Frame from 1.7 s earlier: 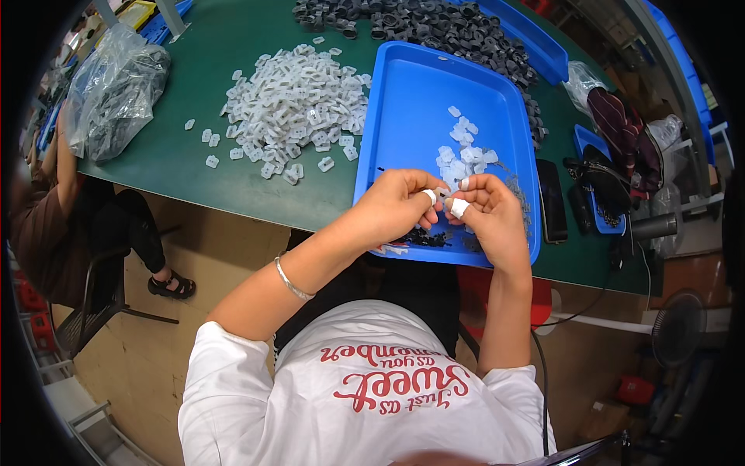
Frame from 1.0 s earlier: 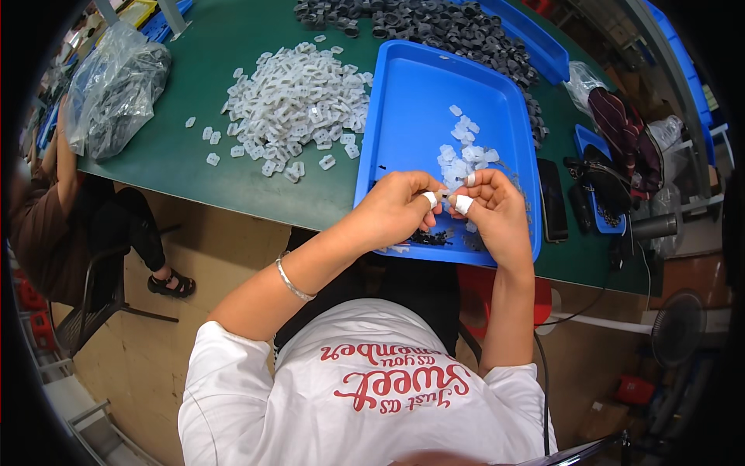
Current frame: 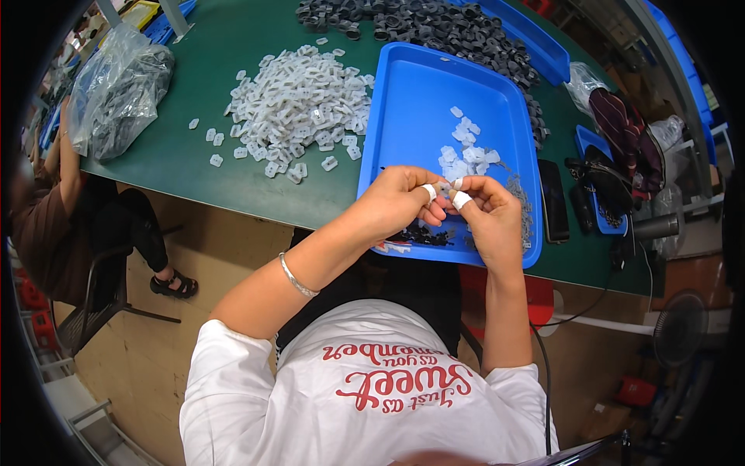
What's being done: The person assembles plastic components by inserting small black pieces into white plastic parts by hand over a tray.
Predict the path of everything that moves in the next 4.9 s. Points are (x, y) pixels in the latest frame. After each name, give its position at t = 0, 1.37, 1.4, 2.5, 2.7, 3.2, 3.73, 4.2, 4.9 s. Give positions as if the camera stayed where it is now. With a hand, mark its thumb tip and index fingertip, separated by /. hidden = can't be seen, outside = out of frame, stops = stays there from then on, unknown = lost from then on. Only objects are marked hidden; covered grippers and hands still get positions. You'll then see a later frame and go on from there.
left hand: (435, 190)/(449, 189) (366, 163)/(377, 141) (388, 177)/(399, 158) (414, 189)/(419, 180) (413, 186)/(418, 177) (412, 185)/(418, 176) (411, 188)/(419, 178) (421, 181)/(432, 171) (433, 165)/(436, 165)
right hand: (456, 192)/(455, 183) (468, 172)/(451, 145) (461, 172)/(444, 145) (502, 254)/(501, 233) (524, 433)/(533, 412) (529, 463)/(551, 454) (476, 249)/(476, 231) (434, 222)/(426, 213) (453, 192)/(450, 185)

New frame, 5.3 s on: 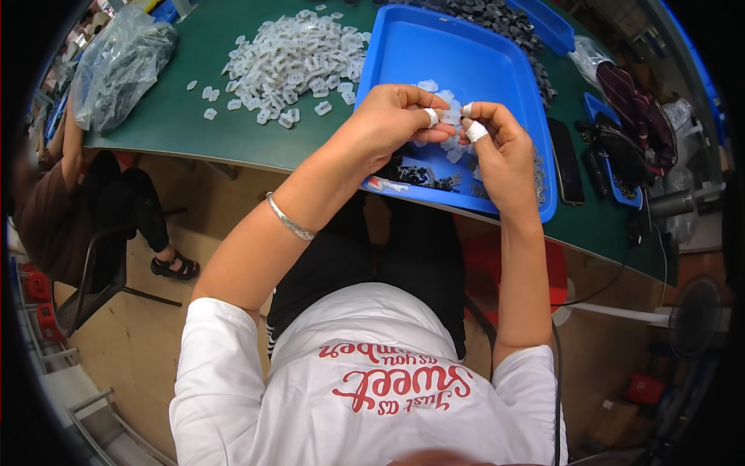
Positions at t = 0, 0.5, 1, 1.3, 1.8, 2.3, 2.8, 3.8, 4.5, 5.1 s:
white plastic part: (451, 115) (447, 121) (445, 126) (449, 128) (452, 130) (454, 128) (455, 129) (452, 126) (441, 111) hidden
left hand: (437, 114)/(444, 109) (443, 118)/(450, 106) (448, 131)/(447, 116) (448, 129)/(453, 121) (446, 129)/(452, 123) (451, 127)/(455, 127) (450, 127)/(455, 121) (438, 129)/(449, 116) (443, 116)/(443, 108) (328, 57)/(342, 32)
right hand: (469, 123)/(465, 114) (464, 125)/(469, 114) (516, 124)/(511, 111) (503, 171)/(499, 159) (501, 167)/(503, 160) (475, 135)/(472, 126) (478, 127)/(481, 118) (463, 132)/(464, 124) (469, 147)/(467, 140) (454, 178)/(449, 169)

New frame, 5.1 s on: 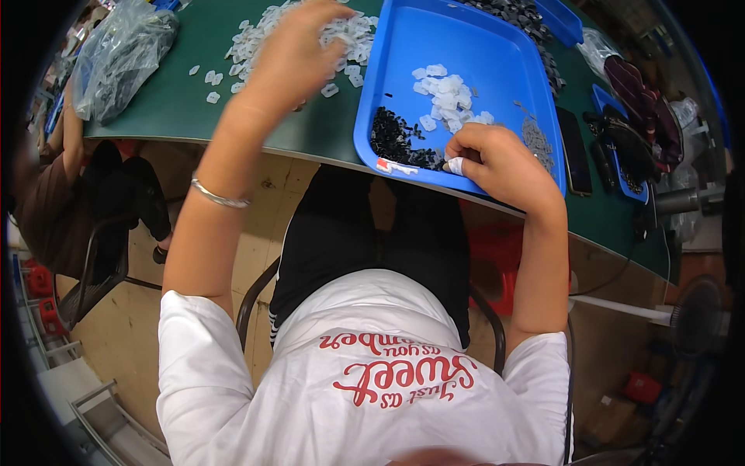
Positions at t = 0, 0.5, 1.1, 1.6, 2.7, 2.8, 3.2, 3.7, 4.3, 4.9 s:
left hand: (334, 39)/(349, 14) (419, 116)/(421, 110) (442, 108)/(450, 101) (447, 112)/(455, 105) (448, 120)/(457, 109) (448, 122)/(459, 110) (449, 121)/(457, 111) (448, 114)/(456, 103) (447, 122)/(461, 109) (445, 119)/(456, 105)
right hand: (463, 163)/(457, 154) (465, 163)/(458, 154) (470, 125)/(472, 115) (474, 122)/(475, 108) (495, 146)/(496, 140) (496, 145)/(497, 141) (490, 134)/(492, 131) (471, 123)/(472, 114) (476, 125)/(480, 110) (474, 126)/(471, 116)

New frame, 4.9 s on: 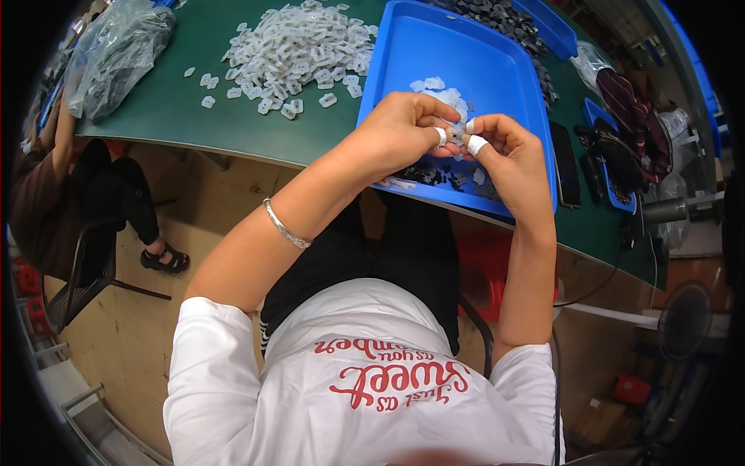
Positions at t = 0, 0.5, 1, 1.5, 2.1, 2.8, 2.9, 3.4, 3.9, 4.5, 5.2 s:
left hand: (443, 133)/(453, 119) (374, 46)/(376, 38) (428, 118)/(445, 104) (409, 106)/(420, 89) (237, 57)/(224, 53) (435, 119)/(450, 109) (439, 118)/(451, 111) (459, 123)/(461, 127) (463, 138)/(464, 131) (461, 133)/(461, 124) (454, 135)/(459, 127)
right hand: (471, 141)/(468, 131) (463, 159)/(457, 150) (460, 169)/(453, 159) (454, 173)/(451, 164) (460, 163)/(455, 150) (476, 142)/(474, 128) (475, 140)/(476, 125) (476, 139)/(480, 123) (471, 142)/(476, 129) (512, 154)/(512, 147) (491, 160)/(485, 154)

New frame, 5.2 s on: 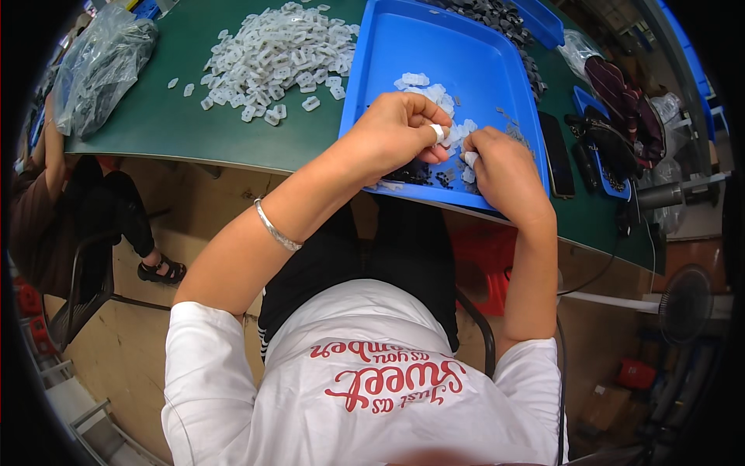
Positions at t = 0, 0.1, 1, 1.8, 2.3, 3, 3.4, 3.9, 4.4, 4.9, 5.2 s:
left hand: (440, 131)/(446, 123) (442, 131)/(449, 124) (442, 130)/(449, 123) (440, 130)/(449, 121) (436, 134)/(450, 119) (434, 130)/(443, 116) (415, 83)/(417, 70) (356, 73)/(366, 55) (420, 120)/(434, 112) (449, 113)/(448, 119) (442, 118)/(443, 108)
right hand: (481, 154)/(474, 149) (481, 153)/(475, 148) (481, 159)/(467, 151) (467, 134)/(462, 121) (463, 135)/(464, 120) (463, 132)/(458, 124) (467, 136)/(462, 129) (441, 167)/(435, 158) (458, 131)/(454, 133) (464, 126)/(460, 122) (464, 127)/(461, 122)

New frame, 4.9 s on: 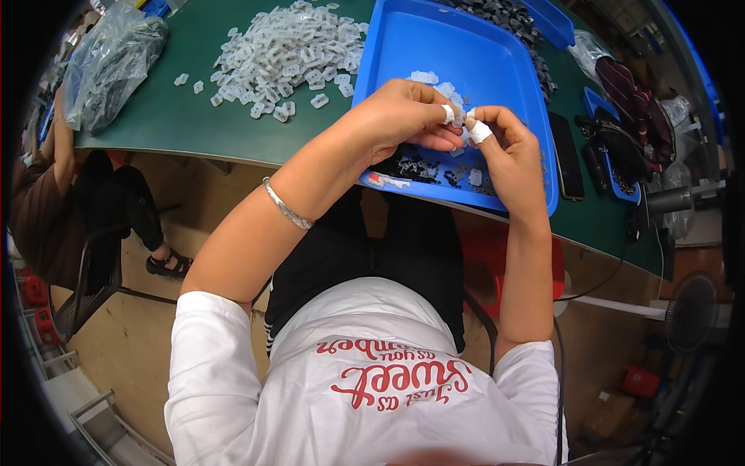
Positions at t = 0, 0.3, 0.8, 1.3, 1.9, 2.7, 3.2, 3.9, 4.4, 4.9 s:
left hand: (458, 111)/(457, 117) (450, 116)/(452, 106) (448, 126)/(454, 111) (445, 125)/(457, 108) (461, 126)/(457, 111) (457, 117)/(451, 115) (450, 120)/(456, 115) stops
right hand: (473, 125)/(469, 120) (473, 126)/(470, 121) (472, 126)/(469, 121) (475, 126)/(471, 116) (469, 132)/(461, 122) (503, 164)/(506, 156) (485, 143)/(491, 141) (488, 145)/(490, 137) (483, 135)/(485, 133) (470, 129)/(471, 119)

